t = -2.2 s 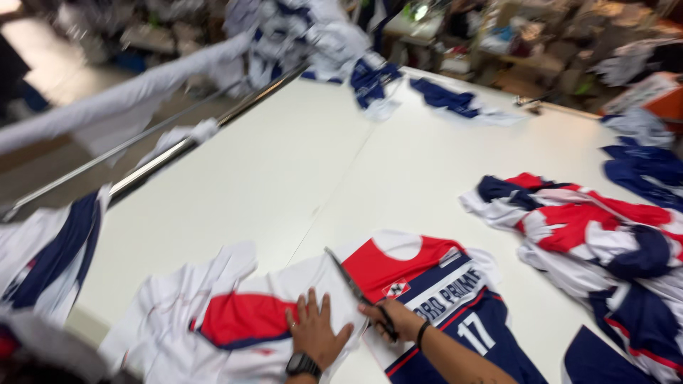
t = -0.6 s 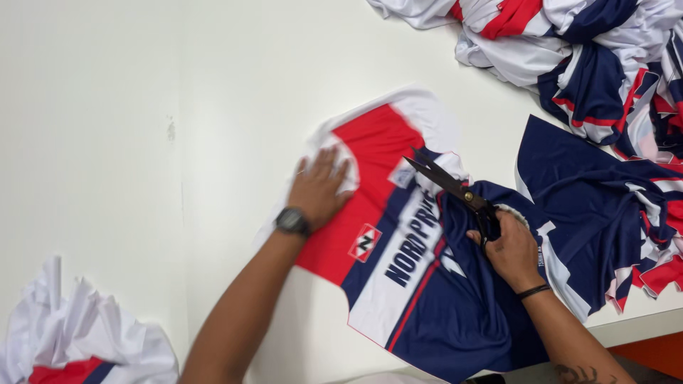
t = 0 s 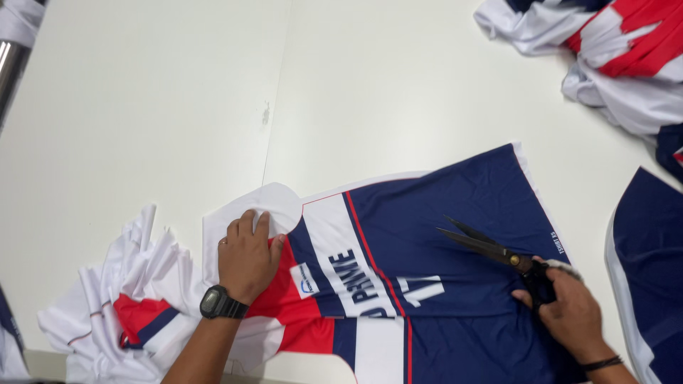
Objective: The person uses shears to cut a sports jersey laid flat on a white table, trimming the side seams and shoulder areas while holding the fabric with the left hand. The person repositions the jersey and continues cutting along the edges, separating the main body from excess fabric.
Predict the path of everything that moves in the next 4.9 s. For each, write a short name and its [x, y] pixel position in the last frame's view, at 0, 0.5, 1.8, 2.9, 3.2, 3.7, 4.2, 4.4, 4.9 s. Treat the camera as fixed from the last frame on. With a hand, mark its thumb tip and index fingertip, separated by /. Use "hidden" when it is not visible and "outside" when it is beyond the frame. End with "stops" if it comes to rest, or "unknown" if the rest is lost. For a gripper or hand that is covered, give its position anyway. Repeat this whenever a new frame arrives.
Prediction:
black-handled tailor shears: [514, 259] [554, 107] outside [389, 383] [372, 368] [366, 368] [364, 367] [355, 359] [348, 353]
red, white and navy number 17 jersey panel: [379, 283] [411, 189] [329, 253] [321, 249] [321, 252] [321, 249] [323, 245] stops
left hand: [282, 237]/[265, 214] [294, 166]/[276, 139] outside/[309, 356] outside/[305, 359] outside/[304, 361] stops
right hand: [515, 293]/[545, 274] [535, 159]/[575, 142] outside outside outside outside outside outside outside

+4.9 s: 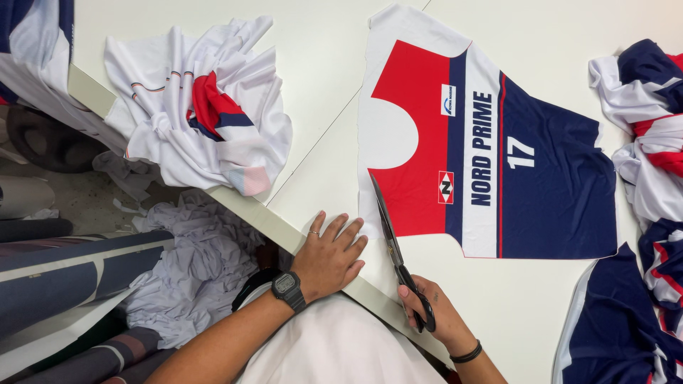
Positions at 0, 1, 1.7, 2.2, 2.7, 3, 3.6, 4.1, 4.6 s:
black-handled tailor shears: [396, 254] [391, 233] [388, 201] [499, 156] [556, 254] [565, 259] [594, 73] [514, 168] [466, 291]
red, white and navy number 17 jersey panel: [493, 151] [488, 151] [498, 141] [509, 121] [506, 212] [511, 254] [502, 120] [489, 74] [485, 72]
left hand: [361, 264]/[363, 236] [362, 264]/[362, 238] [355, 254]/[350, 230] [319, 228]/[314, 208] [406, 242]/[393, 225] [415, 211]/[425, 185] [413, 124]/[405, 83] [353, 172]/[360, 136] [390, 194]/[391, 167]
right hand: [397, 282]/[402, 298] [396, 257]/[404, 278] [396, 223]/[406, 241] [429, 161]/[442, 160] [544, 281]/[572, 280] [542, 283]/[571, 285] [558, 122]/[598, 113] [508, 204]/[534, 189] [469, 323]/[455, 333]

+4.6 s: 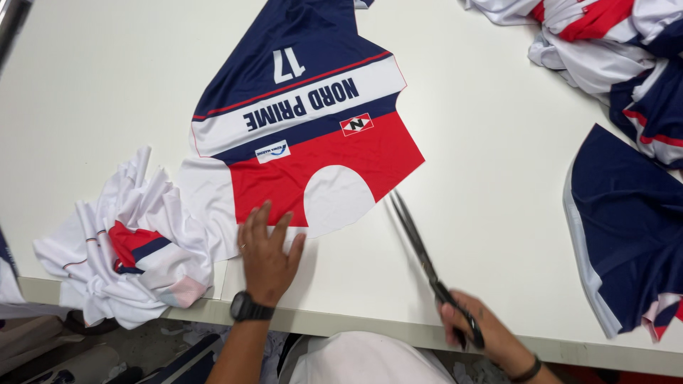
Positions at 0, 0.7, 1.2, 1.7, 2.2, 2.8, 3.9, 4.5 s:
black-handled tailor shears: [429, 269] [403, 263] [404, 257] [410, 254] [414, 253] [409, 250] [413, 230] [423, 215]
red, white and navy number 17 jersey panel: [299, 98] [290, 99] [290, 96] [290, 98] [290, 101] [292, 116] [293, 119] [299, 118]
left hand: [304, 235]/[290, 213] [340, 213]/[328, 188] [343, 211]/[330, 186] [342, 212]/[329, 187] [341, 214]/[327, 190] [356, 216]/[323, 188] [359, 211]/[323, 192] [361, 207]/[324, 188]
right hand: [441, 299]/[441, 311] [407, 290]/[415, 311] [406, 282]/[417, 303] [413, 282]/[427, 300] [420, 283]/[437, 298] [423, 270]/[438, 292] [435, 252]/[453, 266] [441, 240]/[463, 244]

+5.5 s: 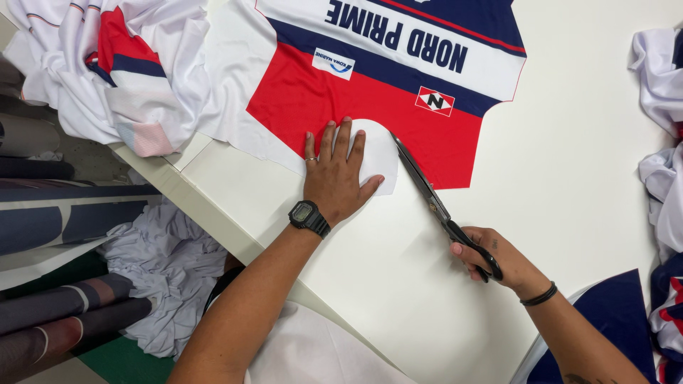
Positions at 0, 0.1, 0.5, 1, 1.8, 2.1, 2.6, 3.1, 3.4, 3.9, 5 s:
black-handled tailor shears: [440, 209] [440, 207] [506, 144] [484, 91] [345, 306] [351, 293] [366, 272] [374, 274] [386, 274] [398, 273] [417, 267]
red, white and navy number 17 jersey panel: [395, 32] [394, 34] [391, 22] [432, 72] [457, 145] [455, 144] [459, 149] [457, 151] [458, 153] [457, 159] [466, 167]
left hand: [379, 178]/[360, 134] [378, 178]/[359, 134] [371, 181]/[352, 135] [368, 223]/[356, 168] [345, 196]/[359, 143] [329, 220]/[336, 158] [328, 222]/[336, 160] [329, 224]/[337, 162] [330, 226]/[338, 162] [330, 230]/[336, 167] [353, 225]/[335, 171]
right hand: [447, 245]/[462, 257] [448, 243]/[463, 255] [507, 182]/[523, 183] [474, 135]/[509, 115] [335, 358]/[324, 363] [335, 333]/[331, 343] [353, 305]/[351, 321] [361, 308]/[365, 328] [374, 312]/[383, 330] [391, 313]/[404, 329] [423, 310]/[433, 320]

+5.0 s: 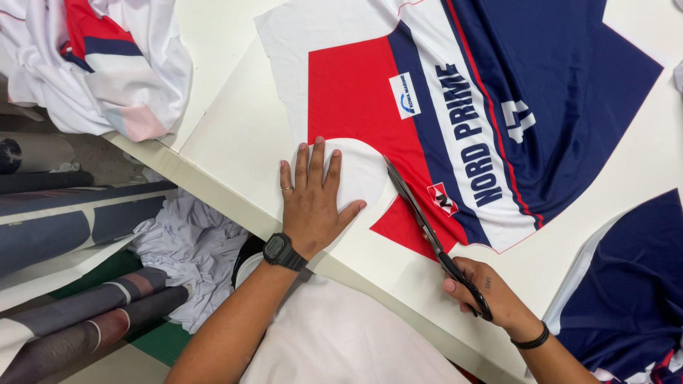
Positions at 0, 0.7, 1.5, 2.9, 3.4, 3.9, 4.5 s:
black-handled tailor shears: [432, 239] [438, 234] [449, 222] [525, 224] [401, 256] [393, 227] [392, 223]
red, white and navy number 17 jersey panel: [477, 130] [478, 129] [479, 134] [478, 172] [473, 175] [465, 168] [466, 169]
left hand: [362, 204]/[336, 151] [364, 207]/[336, 154] [363, 210]/[338, 156] [385, 76]/[379, 28] [339, 168]/[322, 128] stops
right hand: [441, 282]/[453, 290] [444, 273]/[459, 279] [463, 263]/[482, 268] [477, 269]/[506, 259] [408, 308]/[404, 309] [389, 268]/[391, 277] [383, 263]/[388, 273]

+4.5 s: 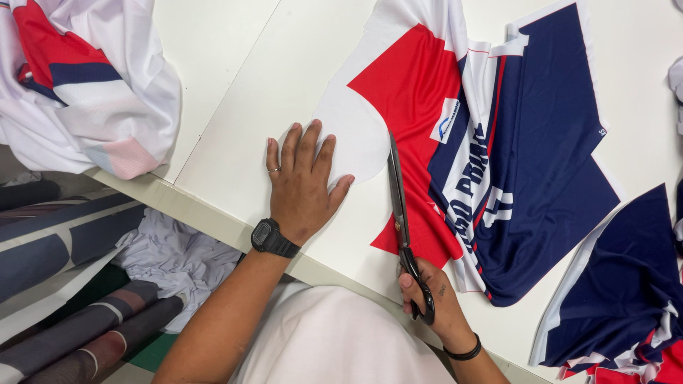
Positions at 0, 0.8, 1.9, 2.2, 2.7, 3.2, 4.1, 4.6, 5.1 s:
black-handled tailor shears: [403, 233] [420, 225] [444, 205] [443, 202] [441, 198] [451, 194] [449, 175] [449, 166] [444, 161]
red, white and navy number 17 jersey panel: [480, 179] [477, 184] [485, 178] [487, 178] [487, 177] [483, 170] [482, 161] stops
left hand: [348, 180]/[330, 140] [354, 178]/[336, 144] [358, 180]/[340, 146] [358, 181]/[340, 147] [358, 180]/[339, 148] [355, 183]/[338, 153] [355, 187]/[335, 156] stops
right hand: [401, 274]/[401, 282] [433, 267]/[432, 277] [468, 245]/[465, 252] [463, 241]/[462, 250] [457, 239]/[462, 246] [480, 230]/[478, 237] [478, 210]/[480, 215] [485, 201]/[489, 206] [474, 197]/[482, 200]

